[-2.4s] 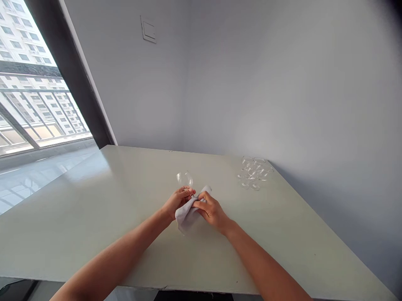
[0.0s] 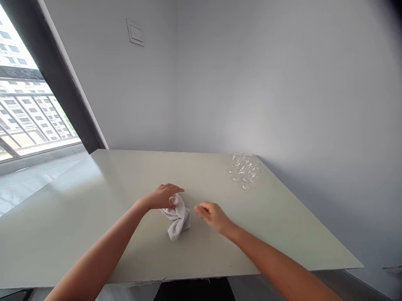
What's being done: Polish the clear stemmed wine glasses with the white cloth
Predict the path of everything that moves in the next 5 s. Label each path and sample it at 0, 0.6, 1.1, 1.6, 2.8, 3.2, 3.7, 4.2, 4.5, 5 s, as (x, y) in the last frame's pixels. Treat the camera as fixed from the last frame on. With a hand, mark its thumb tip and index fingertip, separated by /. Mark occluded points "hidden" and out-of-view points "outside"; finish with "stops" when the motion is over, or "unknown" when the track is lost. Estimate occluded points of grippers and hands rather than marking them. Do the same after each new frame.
white cloth: (178, 217) (197, 210) (210, 192) (108, 174) (219, 235) stops
clear stemmed wine glass: (246, 176) (246, 176) (246, 176) (246, 176) (250, 178) (237, 180) (166, 169) (125, 169) stops
clear stemmed wine glass: hidden hidden hidden hidden hidden hidden (236, 172) (238, 170) (235, 169) (184, 174)
left hand: (172, 204)/(183, 193) (175, 184)/(186, 176) (216, 206)/(218, 193) (125, 172)/(118, 170) (214, 212)/(217, 208) (216, 197)/(219, 192) (175, 175)/(176, 178) (133, 171)/(133, 171) (129, 176)/(126, 174) (191, 183)/(192, 180)
right hand: (197, 209)/(202, 216) (195, 241)/(196, 229) (205, 226)/(204, 231) (224, 223)/(223, 231) (242, 184)/(244, 183) (232, 183)/(231, 180) (231, 188)/(230, 180) (232, 178)/(236, 174) (230, 177)/(232, 176) (190, 184)/(186, 177)

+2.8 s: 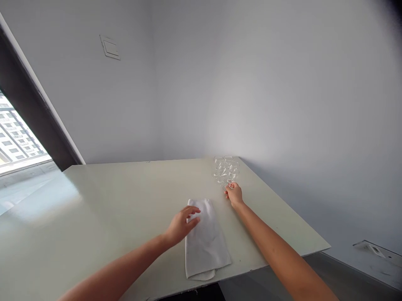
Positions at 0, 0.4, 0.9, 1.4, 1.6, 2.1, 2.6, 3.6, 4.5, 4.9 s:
clear stemmed wine glass: (231, 179) (218, 182) (146, 180) (103, 185) stops
clear stemmed wine glass: hidden hidden (218, 175) (221, 173) (218, 172) (165, 183) (111, 197) (91, 195) stops
clear stemmed wine glass: hidden hidden hidden hidden hidden (218, 168) (218, 168) hidden (85, 210) (82, 207)
left hand: (198, 218)/(201, 213) (199, 202)/(202, 197) (157, 185)/(159, 188) (113, 186)/(113, 186) (108, 192)/(104, 190) (173, 191)/(175, 188) (120, 201)/(125, 205) (98, 203)/(94, 198) (95, 212)/(95, 214) (88, 215)/(83, 212)
right hand: (225, 186)/(228, 184) (215, 187)/(214, 183) (214, 191)/(213, 183) (216, 181)/(220, 177) (214, 180)/(217, 179) (173, 193)/(168, 185) (216, 181)/(219, 175) unknown

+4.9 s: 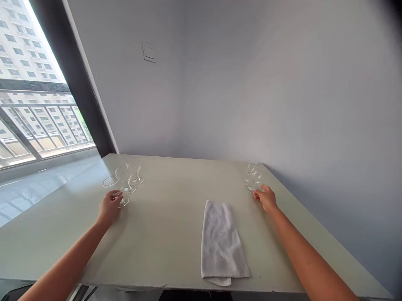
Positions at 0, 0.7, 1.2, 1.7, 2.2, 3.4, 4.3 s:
white cloth: (222, 243) (222, 243) (222, 243) (222, 243) (222, 243) (222, 243) (212, 234)
clear stemmed wine glass: (254, 181) (180, 195) (108, 206) (100, 205) stops
small clear stemmed wine glass: (252, 170) (252, 170) (252, 170) (252, 170) (241, 171) (143, 177) (143, 178)
left hand: (121, 196)/(117, 193) (181, 208)/(184, 202) (121, 207)/(120, 209) (114, 207)/(111, 208) (90, 224)/(78, 220) (151, 179)/(149, 179) (147, 187)/(140, 183)
right hand: (254, 190)/(259, 184) (181, 207)/(180, 189) (226, 196)/(224, 189) (247, 182)/(251, 177) (235, 175)/(237, 174) (218, 207)/(215, 202) (201, 242)/(201, 219)

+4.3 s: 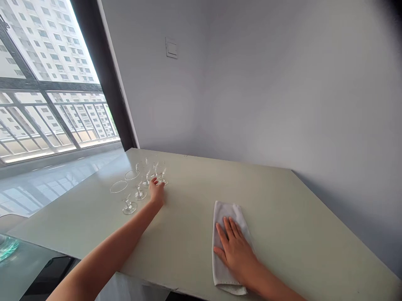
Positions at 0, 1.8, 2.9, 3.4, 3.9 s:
white cloth: (230, 244) hidden (212, 224) (208, 228) (219, 225)
small clear stemmed wine glass: (161, 173) (161, 173) (161, 173) (169, 174) (178, 175)
left hand: (164, 183)/(158, 178) (172, 195)/(171, 187) (173, 194)/(171, 187) unknown

